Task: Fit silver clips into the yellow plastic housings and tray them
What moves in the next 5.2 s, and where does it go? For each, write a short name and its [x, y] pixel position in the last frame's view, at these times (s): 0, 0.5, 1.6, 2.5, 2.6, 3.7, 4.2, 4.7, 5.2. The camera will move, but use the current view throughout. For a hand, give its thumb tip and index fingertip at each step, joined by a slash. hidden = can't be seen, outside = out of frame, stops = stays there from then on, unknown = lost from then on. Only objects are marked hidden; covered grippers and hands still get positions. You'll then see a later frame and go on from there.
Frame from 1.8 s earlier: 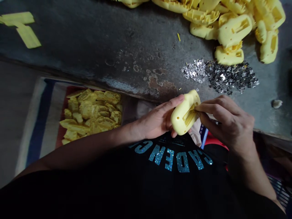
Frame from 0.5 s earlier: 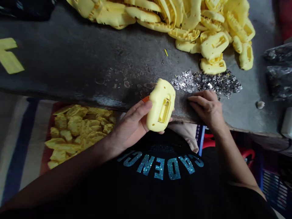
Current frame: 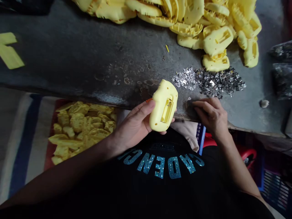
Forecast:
yellow plastic housing: [163, 106] [166, 106] [175, 119] [175, 122] [174, 122] [143, 123] hidden hidden hidden
yellow plastic housing: [218, 40] [218, 40] [218, 40] [218, 40] [218, 40] [218, 40] [216, 44] [222, 34] [173, 119]
small silver clip: [189, 99] [189, 98] [194, 121] [180, 115] [180, 114] hidden hidden hidden hidden
left hand: [158, 98]/[169, 99] [163, 98]/[171, 101] [172, 109]/[181, 108] [170, 109]/[185, 113] [169, 108]/[185, 112] unknown
right hand: [194, 105]/[190, 103] [194, 103]/[188, 99] [193, 122]/[193, 122] [184, 114]/[182, 117] [185, 114]/[182, 116] [149, 118]/[144, 97] [222, 51]/[215, 40] [216, 42]/[229, 22] [211, 104]/[210, 95]

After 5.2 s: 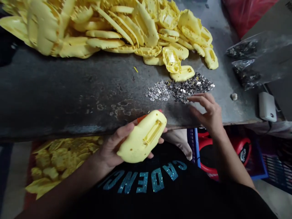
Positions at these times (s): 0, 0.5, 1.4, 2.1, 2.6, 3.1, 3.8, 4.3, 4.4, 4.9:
yellow plastic housing: [143, 137] [143, 130] [149, 133] [147, 141] [148, 141] [146, 142] [153, 144] [115, 121] [110, 118] [127, 120]
small silver clip: hidden [187, 105] [187, 110] [163, 121] [164, 123] hidden hidden hidden hidden hidden
left hand: [134, 121]/[157, 118] [134, 117]/[155, 116] [139, 118]/[163, 119] [139, 123]/[167, 122] [141, 125]/[166, 120] [138, 125]/[165, 119] [144, 145]/[160, 127] [125, 145]/[128, 105] [107, 131]/[120, 102] [115, 120]/[138, 109]
right hand: [185, 110]/[182, 102] [188, 105]/[186, 105] [188, 113]/[188, 111] [168, 124]/[163, 124] [170, 125]/[161, 124] [170, 123]/[162, 120] [165, 128]/[168, 122] [169, 102]/[167, 103] [173, 94]/[172, 95] [174, 111]/[171, 113]

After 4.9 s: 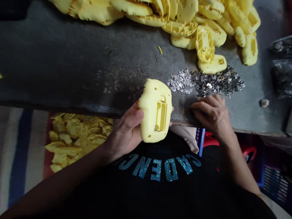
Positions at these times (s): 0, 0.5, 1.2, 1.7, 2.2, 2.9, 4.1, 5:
yellow plastic housing: [156, 111] [164, 119] [171, 129] [171, 129] [171, 128] [171, 128] [175, 129] [173, 127]
small silver clip: hidden hidden [184, 124] [179, 122] [178, 122] hidden hidden hidden
left hand: [141, 107]/[162, 98] [156, 108]/[174, 108] [165, 120]/[181, 117] [165, 115]/[183, 118] [163, 112]/[183, 116] [163, 117]/[183, 117] [171, 132]/[177, 108] [169, 141]/[174, 103]
right hand: [194, 107]/[190, 108] [190, 109]/[192, 110] [185, 128]/[183, 127] [183, 129]/[174, 126] [188, 125]/[179, 124] [188, 129]/[179, 123] [181, 128]/[178, 106] [185, 114]/[186, 97]

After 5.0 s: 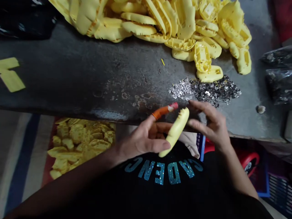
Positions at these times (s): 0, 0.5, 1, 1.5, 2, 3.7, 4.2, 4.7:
yellow plastic housing: [175, 131] [159, 115] [171, 127] [173, 135] [173, 134] hidden hidden hidden
yellow plastic housing: [202, 57] [202, 57] [202, 57] [202, 57] [202, 57] [204, 61] [196, 94] [176, 150]
small silver clip: hidden hidden [186, 117] [183, 126] [182, 125] hidden hidden hidden
left hand: [171, 145]/[176, 109] [153, 114]/[161, 103] [165, 118]/[178, 118] [168, 126]/[180, 125] [168, 123]/[180, 124] unknown
right hand: [186, 120]/[186, 104] [188, 97]/[188, 100] [189, 118]/[192, 120] [187, 127]/[186, 127] [183, 124]/[187, 126] [194, 70]/[200, 64] [215, 95]/[201, 100] [194, 148]/[184, 140]

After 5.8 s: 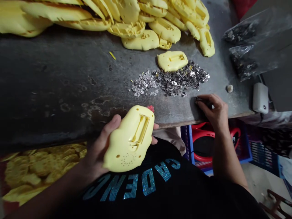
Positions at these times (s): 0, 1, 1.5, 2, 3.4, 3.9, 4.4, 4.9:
yellow plastic housing: [130, 139] [135, 139] [142, 145] [140, 148] [144, 152] [133, 143] [121, 134] [106, 123]
small silver clip: [198, 99] [205, 99] [164, 119] [153, 123] hidden hidden hidden hidden
left hand: [119, 110]/[149, 115] [124, 114]/[150, 115] [138, 119]/[164, 119] [132, 122]/[156, 126] [154, 133]/[162, 114] unknown
right hand: [199, 101]/[198, 99] [205, 102]/[205, 100] [171, 125]/[167, 126] [159, 128]/[150, 129] [125, 145]/[117, 129] unknown

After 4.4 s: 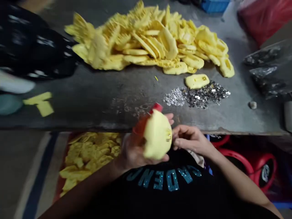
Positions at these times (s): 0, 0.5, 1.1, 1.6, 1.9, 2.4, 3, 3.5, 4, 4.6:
yellow plastic housing: [164, 128] [158, 119] [163, 119] [162, 120] [166, 124] [170, 134] [171, 135] [179, 137] [171, 125] [162, 119]
small silver clip: hidden hidden hidden [198, 110] [190, 108] [179, 126] [180, 126] hidden hidden hidden
right hand: [178, 137]/[174, 137] [192, 108]/[191, 107] [187, 109]/[184, 107] [199, 112]/[198, 111] [192, 109]/[191, 110] [183, 129]/[178, 129] [185, 131]/[176, 129] [182, 133]/[181, 116] [189, 114]/[187, 109] [188, 108]/[185, 107]

